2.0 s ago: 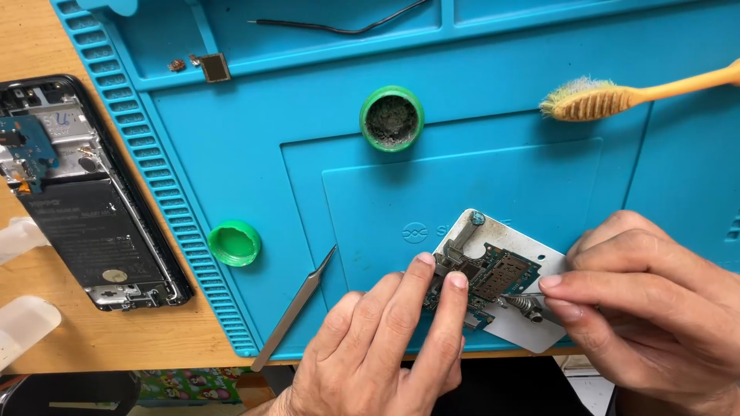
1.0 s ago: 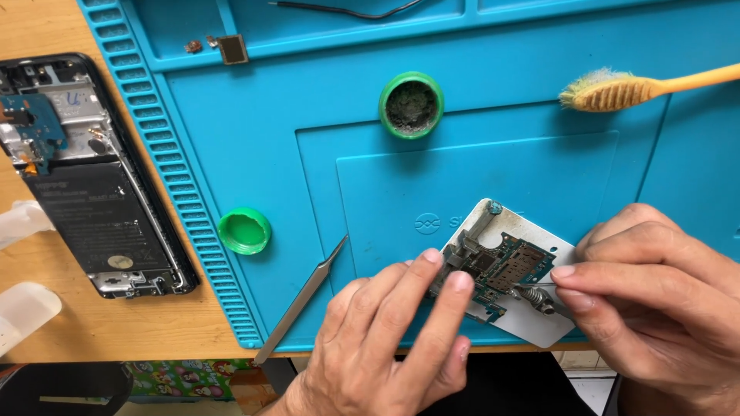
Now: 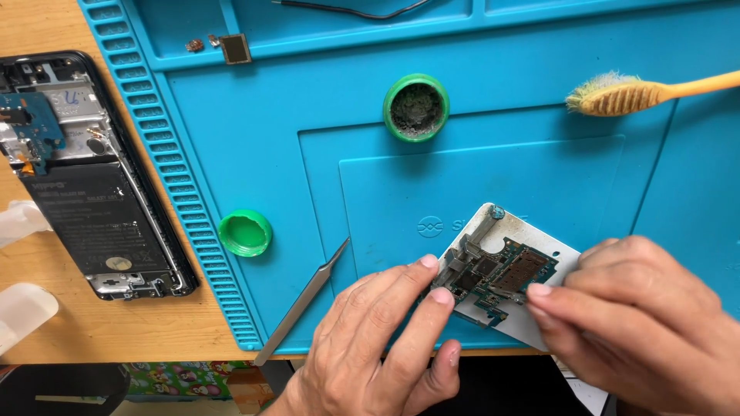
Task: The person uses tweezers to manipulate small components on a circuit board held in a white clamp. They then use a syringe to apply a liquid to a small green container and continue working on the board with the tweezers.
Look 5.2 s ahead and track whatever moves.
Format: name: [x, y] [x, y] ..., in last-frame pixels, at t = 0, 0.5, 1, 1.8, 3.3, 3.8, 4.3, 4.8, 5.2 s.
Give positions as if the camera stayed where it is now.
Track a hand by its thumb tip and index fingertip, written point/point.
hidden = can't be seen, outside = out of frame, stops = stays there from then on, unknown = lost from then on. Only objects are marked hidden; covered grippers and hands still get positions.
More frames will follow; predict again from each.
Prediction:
thin metal blade tool: [516, 295] [494, 283] [509, 283] [506, 282] [537, 286] [545, 283] [547, 284] [544, 277] [531, 268]
left hand: [451, 349]/[446, 294] [447, 346]/[434, 299] [448, 334]/[457, 285] [451, 343]/[475, 277] [463, 342]/[488, 276] [458, 335]/[460, 258] [468, 322]/[502, 272] [479, 346]/[457, 308] [495, 332]/[456, 300]
right hand: [535, 307]/[537, 289] [510, 296]/[512, 278] [529, 288]/[531, 275] [526, 286]/[529, 273] [554, 289]/[559, 275] [566, 287]/[573, 271] [568, 288]/[574, 274] [562, 277]/[569, 270] [556, 262]/[552, 263]

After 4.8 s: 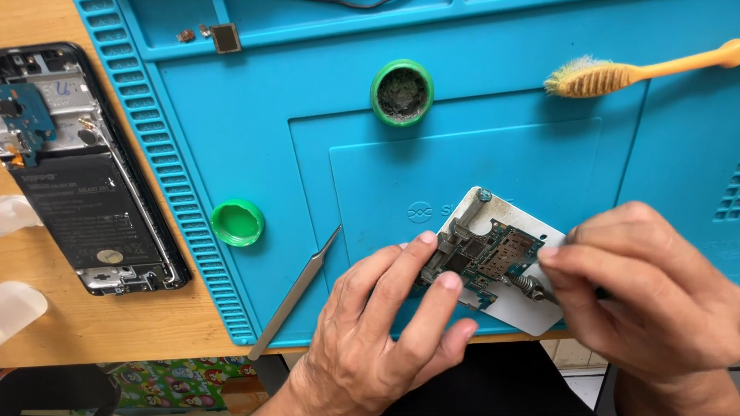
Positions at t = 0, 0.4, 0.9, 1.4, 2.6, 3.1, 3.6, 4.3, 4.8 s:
thin metal blade tool: [532, 259] [519, 251] [517, 251] [513, 253] [517, 255] [528, 258] [503, 246] [495, 236] [492, 234]
left hand: [471, 325]/[450, 287] [486, 313]/[448, 278] [486, 315]/[445, 276] [486, 314]/[447, 270] [487, 314]/[444, 270] [486, 315]/[450, 260] [482, 317]/[449, 261] [482, 319]/[447, 258] [482, 318]/[469, 260]
right hand: [549, 258]/[555, 251] [543, 244]/[539, 246] [543, 238]/[540, 244] [544, 239]/[532, 249] [547, 237]/[540, 242] [542, 250]/[552, 248] [526, 244]/[516, 237] [518, 228]/[506, 224] [515, 222]/[502, 221]

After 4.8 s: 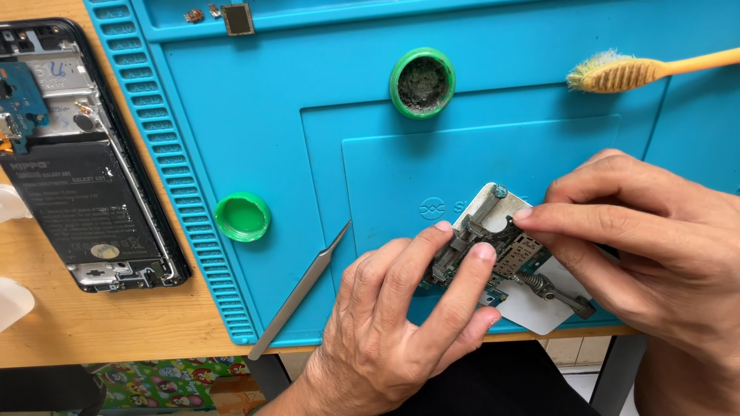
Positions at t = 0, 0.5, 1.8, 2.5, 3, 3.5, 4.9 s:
thin metal blade tool: [506, 228] [509, 230] [542, 233] stops
left hand: [498, 314]/[485, 255] [487, 310]/[468, 255] [463, 301]/[486, 247] [475, 319]/[487, 252] [493, 331]/[498, 254] [490, 318]/[495, 245] [464, 310]/[497, 257]
right hand: [530, 216]/[518, 214] [534, 220]/[521, 217] [565, 229]/[564, 218] [560, 226]/[558, 217] [560, 222]/[560, 215] [565, 222]/[565, 214] [558, 221]/[564, 213]

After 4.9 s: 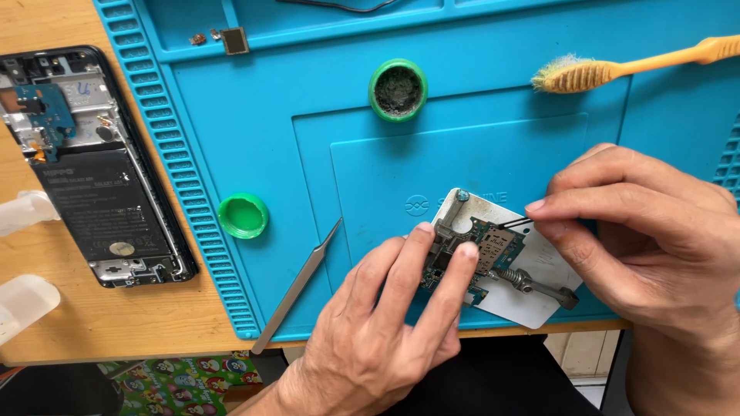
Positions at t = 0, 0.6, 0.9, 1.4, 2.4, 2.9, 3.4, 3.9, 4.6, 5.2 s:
white clamp with circuit board: [499, 259] [510, 279] [508, 279] [527, 257] [533, 230] stops
thin metal blade tool: [516, 221] [697, 250] [732, 292] [547, 302] [506, 301] [507, 301] [501, 297] stops
left hand: [442, 298]/[471, 247] [450, 309]/[494, 227] [447, 317]/[507, 209] [492, 384]/[446, 311] [466, 311]/[456, 293] stops
right hand: [529, 214]/[534, 205] [734, 263]/[730, 255] outside [550, 296]/[573, 299] [517, 300]/[528, 300] [524, 303]/[533, 299] [513, 297]/[526, 295] stops

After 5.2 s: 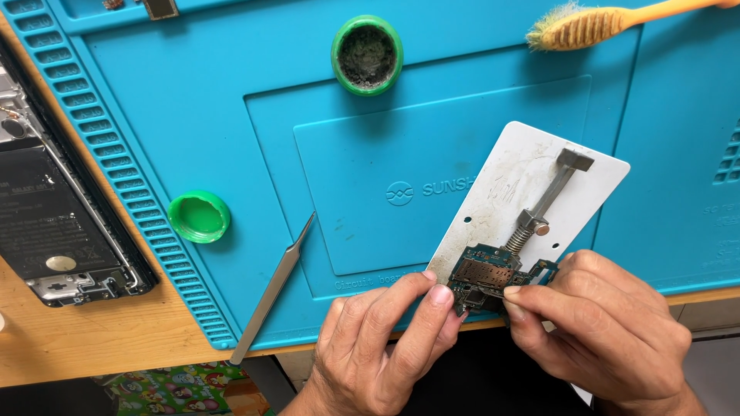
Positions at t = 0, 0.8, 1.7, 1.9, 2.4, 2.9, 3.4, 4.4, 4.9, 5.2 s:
white clamp with circuit board: [527, 216] [526, 216] [533, 232] [534, 233] [510, 235] stops
small green jar: [367, 55] [367, 55] [367, 55] [367, 55] [364, 61] [380, 337] [379, 340] [381, 341] [384, 347] [371, 339]
thin metal blade tool: [494, 294] [503, 300] [575, 304] [581, 307] [600, 300] [425, 366] [398, 353] [393, 369] [440, 376] [406, 345]
left hand: [456, 312]/[442, 296] [455, 311]/[442, 296] [460, 362]/[480, 329] [472, 360]/[492, 331] [381, 141]/[337, 54] [365, 366]/[356, 342] [355, 368]/[350, 332] [356, 369]/[351, 331] [397, 384]/[344, 351] [377, 375]/[327, 342]
right hand: [509, 293]/[520, 294] [522, 299]/[530, 290] [592, 306]/[598, 291] [604, 305]/[612, 295] [639, 309]/[636, 296] [445, 364]/[448, 360] [406, 349]/[425, 347] [408, 361]/[415, 372] [452, 380]/[464, 375] [429, 356]/[431, 349]

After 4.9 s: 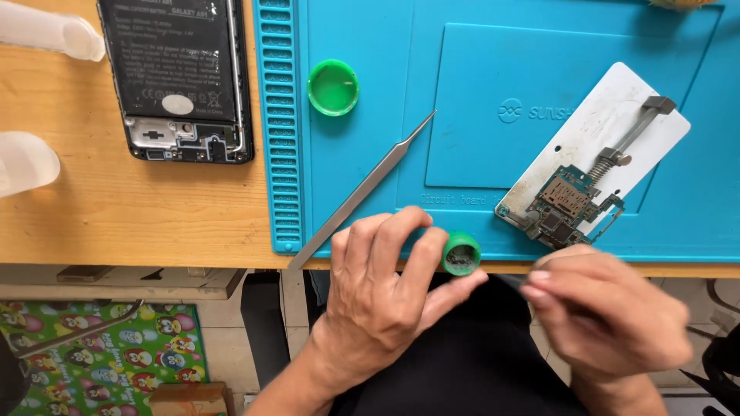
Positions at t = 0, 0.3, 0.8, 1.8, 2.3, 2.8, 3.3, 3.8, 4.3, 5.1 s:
small green jar: [460, 254] [446, 247] [451, 245] [575, 37] [573, 36] [577, 30] [577, 31] [575, 35] stops
thin metal blade tool: [512, 281] [486, 249] [501, 304] [579, 57] [576, 55] [577, 56] [579, 58] [574, 58] [572, 59] [568, 62]
left hand: [487, 270]/[437, 239] [465, 265]/[422, 230] [504, 308]/[495, 295] [590, 43]/[548, 32] [587, 40]/[543, 30] [594, 32]/[545, 30] [591, 32]/[545, 32] [590, 36]/[544, 34] stops
right hand: [525, 282]/[537, 278] [509, 256]/[510, 252] [515, 311]/[514, 302] [601, 62]/[617, 51] [596, 58]/[609, 55] [593, 64]/[610, 56] [592, 61]/[613, 55] [593, 64]/[611, 57] [598, 63]/[612, 60] [595, 66]/[606, 64]

